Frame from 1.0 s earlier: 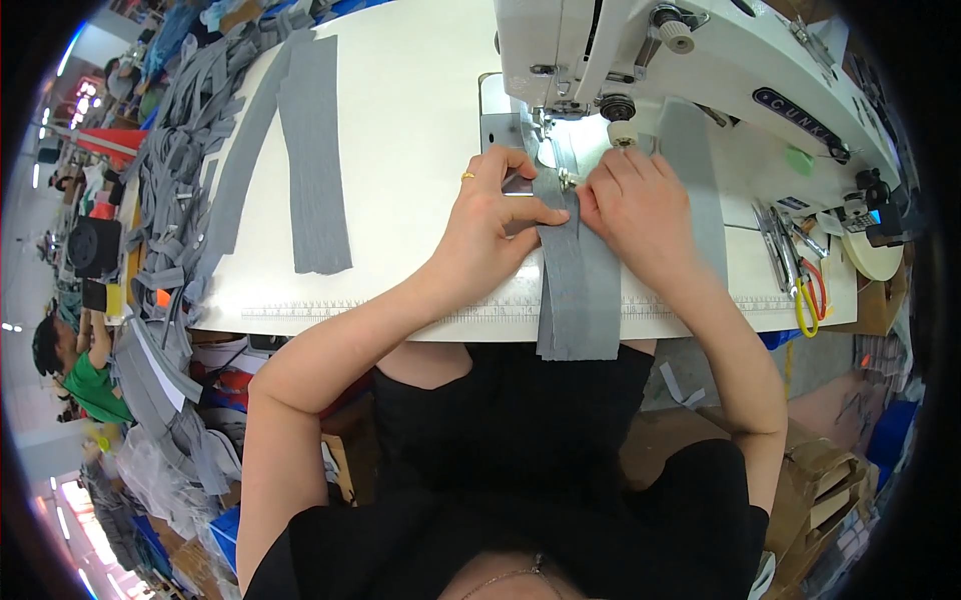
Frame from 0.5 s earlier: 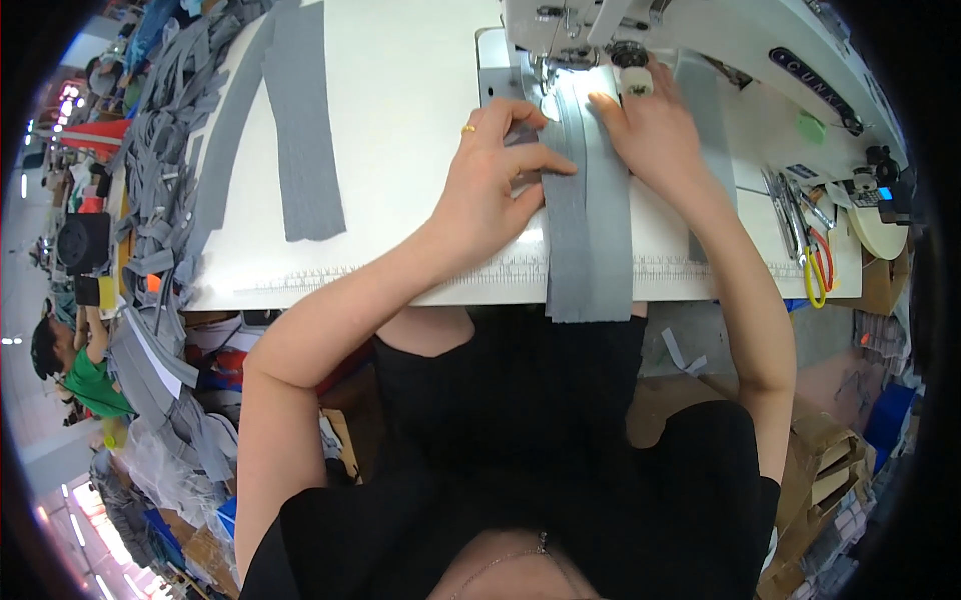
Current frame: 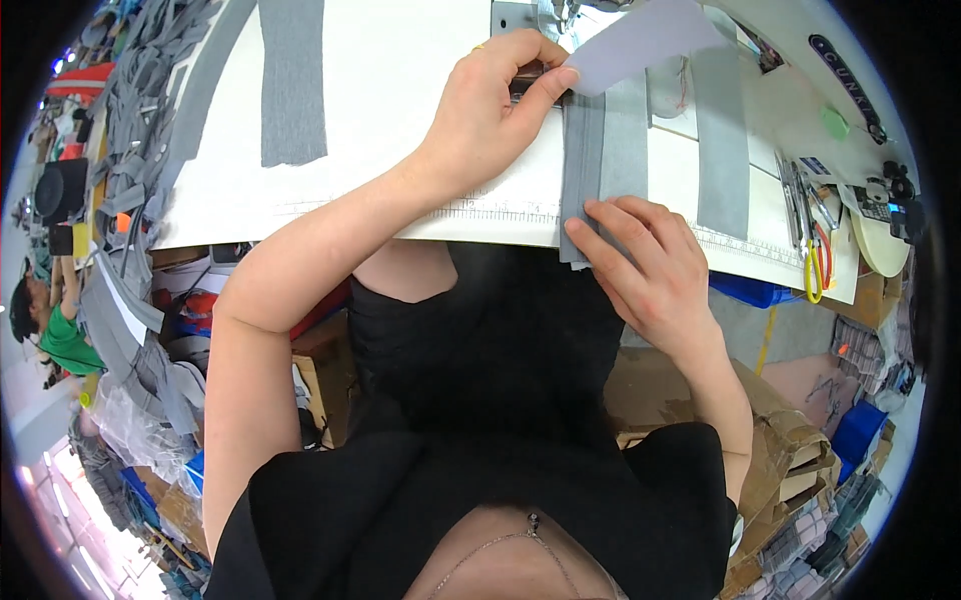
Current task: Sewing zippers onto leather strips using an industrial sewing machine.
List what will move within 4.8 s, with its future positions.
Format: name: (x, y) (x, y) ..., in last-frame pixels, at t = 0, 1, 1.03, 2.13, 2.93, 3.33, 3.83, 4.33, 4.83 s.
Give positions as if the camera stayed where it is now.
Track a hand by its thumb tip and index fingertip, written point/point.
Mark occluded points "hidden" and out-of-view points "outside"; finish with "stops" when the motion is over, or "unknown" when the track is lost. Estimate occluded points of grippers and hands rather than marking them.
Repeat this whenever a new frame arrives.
grey leather strip with zipper: (613, 150) (614, 152) (616, 153) (619, 158) (616, 149) (614, 136) (609, 133) (612, 112) (614, 84)
grey fabric strip: (623, 48) (537, 176) (537, 177) (556, 147) (574, 82) (558, 147) (546, 142) (556, 126) (563, 97)
left hand: (572, 83)/(561, 75) (550, 182)/(575, 185) (548, 186)/(574, 190) (539, 101)/(542, 87) (533, 122)/(558, 116) (534, 96)/(534, 84) (536, 86)/(552, 73) (533, 94)/(557, 73) (532, 91)/(568, 70)
right hand: (599, 264)/(586, 225) (583, 259)/(591, 244) (582, 258)/(592, 244) (588, 282)/(582, 261) (581, 280)/(576, 262) (576, 279)/(574, 263) (572, 280)/(568, 260) (578, 249)/(576, 222) (587, 188)/(585, 166)

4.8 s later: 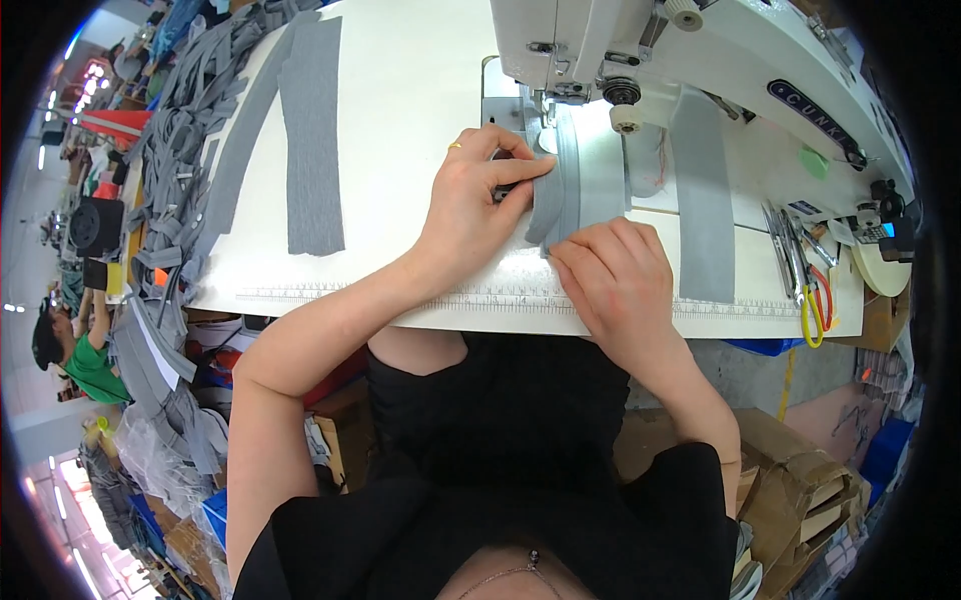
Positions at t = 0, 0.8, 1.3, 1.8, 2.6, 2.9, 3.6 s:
grey leather strip with zipper: (590, 172) (584, 147) (583, 144) (583, 134) (587, 118) (575, 117) (575, 117)
grey fabric strip: (548, 187) (550, 172) (548, 164) (549, 165) hidden hidden hidden
light grey leather strip: (704, 195) (704, 195) (704, 195) (704, 195) (704, 195) (704, 195) (595, 235)
left hand: (520, 184)/(551, 161) (536, 184)/(547, 167) (544, 198)/(551, 176) (540, 194)/(545, 168) (548, 185)/(524, 159) (548, 177)/(525, 158) (581, 258)/(586, 272)
right hand: (571, 274)/(568, 254) (579, 232)/(567, 209) (576, 214)/(574, 199) (593, 210)/(594, 204) (604, 205)/(597, 194) (724, 219)/(727, 205) (597, 357)/(591, 347)

